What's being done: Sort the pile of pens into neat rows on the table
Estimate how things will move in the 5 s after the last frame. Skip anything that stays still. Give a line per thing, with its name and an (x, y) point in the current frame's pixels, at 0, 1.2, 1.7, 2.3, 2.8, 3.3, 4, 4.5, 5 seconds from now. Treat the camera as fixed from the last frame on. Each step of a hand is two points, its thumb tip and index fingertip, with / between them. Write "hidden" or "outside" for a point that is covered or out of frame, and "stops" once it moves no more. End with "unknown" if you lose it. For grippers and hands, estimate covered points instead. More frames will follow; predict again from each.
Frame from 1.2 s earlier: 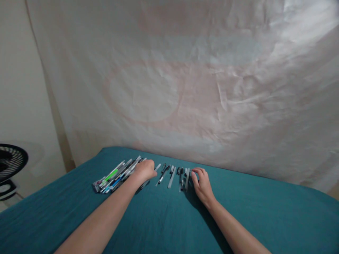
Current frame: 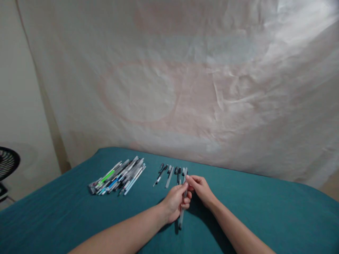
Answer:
translucent grey pen barrel: (183, 205) (185, 207) (185, 205) (186, 201) (178, 182) (180, 179) stops
clear pen cap: (187, 184) (194, 175) (190, 171) stops
small dark pen end plug: (180, 228) (181, 228) (182, 225) (190, 221) hidden hidden hidden hidden hidden
left hand: (188, 182)/(192, 188) (190, 190)/(195, 190) (189, 188)/(192, 189) (184, 182)/(188, 186) (173, 171)/(174, 172) (183, 179)/(183, 178) (182, 179)/(182, 180) stops
right hand: (188, 178)/(189, 187) (192, 168)/(193, 171) (190, 167)/(191, 170) (194, 184)/(190, 194) (189, 194)/(185, 202) (195, 187)/(191, 198) (193, 189)/(191, 195) (195, 187)/(190, 196) (192, 189)/(190, 196)

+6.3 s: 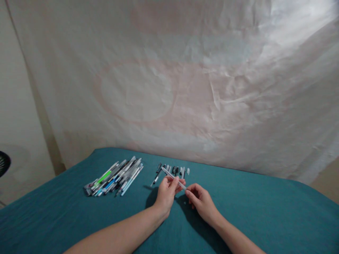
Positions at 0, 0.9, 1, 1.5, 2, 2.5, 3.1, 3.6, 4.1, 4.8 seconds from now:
translucent grey pen barrel: (174, 179) (171, 179) (171, 179) (169, 178) (170, 179) (170, 178) (168, 177) (173, 179) (179, 181) (194, 180)
small dark pen end plug: hidden (186, 188) (186, 188) (190, 176) (187, 173) hidden hidden hidden hidden hidden
thin black ink refill: hidden hidden hidden hidden hidden (185, 187) (191, 194) (194, 181) (189, 184) (190, 184)
left hand: (178, 178)/(177, 180) (173, 176)/(174, 179) (173, 176)/(174, 179) (171, 175)/(172, 178) (172, 177)/(173, 179) (172, 177)/(173, 179) (172, 176)/(173, 179) (175, 178)/(179, 181) (180, 180)/(185, 181) (180, 181)/(182, 183)
right hand: (187, 191)/(187, 194) (188, 191)/(185, 190) (189, 192)/(184, 189) (192, 178)/(188, 175) (188, 175)/(187, 176) (185, 181)/(184, 185) (203, 203)/(200, 206) (197, 190)/(199, 195) (188, 179)/(190, 187) (194, 174)/(197, 180)

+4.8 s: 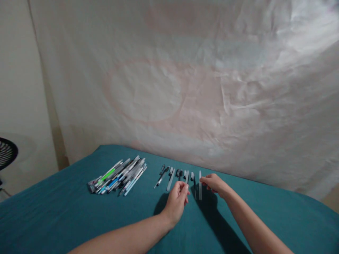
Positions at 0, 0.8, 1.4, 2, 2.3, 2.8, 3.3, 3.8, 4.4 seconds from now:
pale blue pen: hidden hidden hidden hidden hidden (150, 171) (185, 193) (200, 209) (202, 215)
clear pen cap: hidden hidden hidden hidden hidden hidden (193, 172) (206, 186) (209, 191)
left hand: (187, 186)/(189, 189) (164, 173)/(164, 168) unknown
right hand: (200, 180)/(202, 185) (202, 189)/(207, 204) (204, 195)/(209, 209) (204, 199)/(211, 208) (205, 199)/(211, 209) (207, 193)/(211, 206) (209, 196)/(205, 196) (209, 192)/(205, 198) (212, 189)/(205, 194)

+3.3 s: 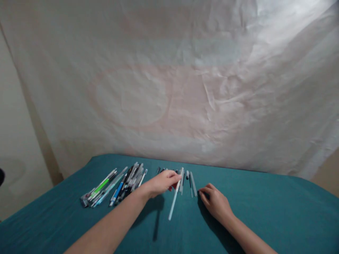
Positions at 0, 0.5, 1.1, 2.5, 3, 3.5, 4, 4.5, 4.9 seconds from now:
pale blue pen: (176, 194) (193, 208) (195, 214) (193, 215) (191, 214) (191, 213) (191, 213) (192, 213) (196, 206)
clear pen cap: (182, 172) (198, 184) (201, 188) (197, 175) (195, 174) stops
left hand: (182, 176)/(180, 184) (199, 189)/(200, 192) (200, 192)/(206, 198) (197, 193)/(202, 196) (195, 193)/(200, 194) (195, 192)/(200, 194) (195, 192)/(199, 194) (195, 192)/(197, 196) (199, 195)/(200, 199)
right hand: (202, 193)/(199, 194) (201, 189)/(199, 195) (203, 186)/(198, 192) (195, 175)/(196, 174) (194, 174)/(194, 173) (195, 174)/(194, 173) (195, 178)/(192, 170) (195, 183)/(195, 192) (202, 183)/(202, 189)

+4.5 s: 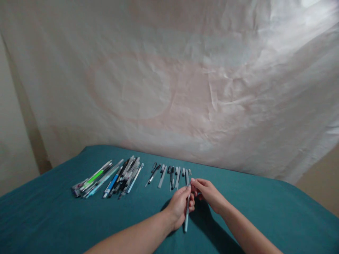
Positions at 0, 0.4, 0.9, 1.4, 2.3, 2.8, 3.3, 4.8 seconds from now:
pale blue pen: (188, 208) (193, 202) (193, 202) (193, 202) (194, 203) (195, 203) (194, 203) (192, 199)
small pen tip cone: (190, 184) (198, 182) (199, 181) (199, 182) (200, 183) (200, 182) (205, 171) hidden
left hand: (192, 188)/(194, 192) (197, 191)/(196, 195) (198, 192)/(196, 197) (198, 193)/(197, 198) (199, 193)/(197, 197) (200, 193)/(199, 197) (199, 193)/(198, 197) (194, 189)/(196, 193)
right hand: (193, 180)/(192, 188) (199, 180)/(199, 186) (201, 180)/(196, 180) (202, 182)/(197, 181) (202, 182)/(200, 184) (202, 182)/(199, 185) (209, 173)/(205, 171) (198, 177)/(196, 182)

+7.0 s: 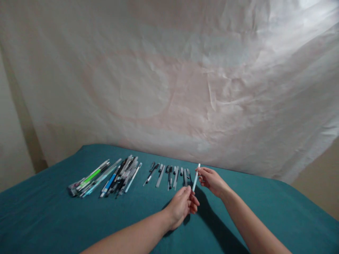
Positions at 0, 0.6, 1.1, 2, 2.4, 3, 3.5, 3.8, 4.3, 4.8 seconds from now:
pale blue pen: (133, 178) (133, 178) (139, 177) (150, 176) (201, 208) (198, 217) (193, 215) stops
clear pen cap: hidden hidden hidden (157, 161) (201, 183) (201, 190) (200, 191) (201, 190) (200, 178) (195, 172)
left hand: (190, 186)/(194, 194) (194, 189)/(194, 200) (154, 167)/(154, 166) (155, 168)/(153, 171) (203, 193)/(203, 196) (203, 194)/(206, 200) (201, 192)/(202, 197) (201, 191)/(202, 197) (201, 192)/(207, 197) (200, 193)/(205, 196)
right hand: (197, 171)/(196, 175) (193, 175)/(195, 180) (199, 189)/(200, 194) (201, 189)/(200, 193) (209, 181)/(202, 188) (203, 184)/(199, 189) (203, 184)/(203, 195) (203, 184)/(202, 193) (201, 173)/(201, 176) (195, 169)/(195, 172)

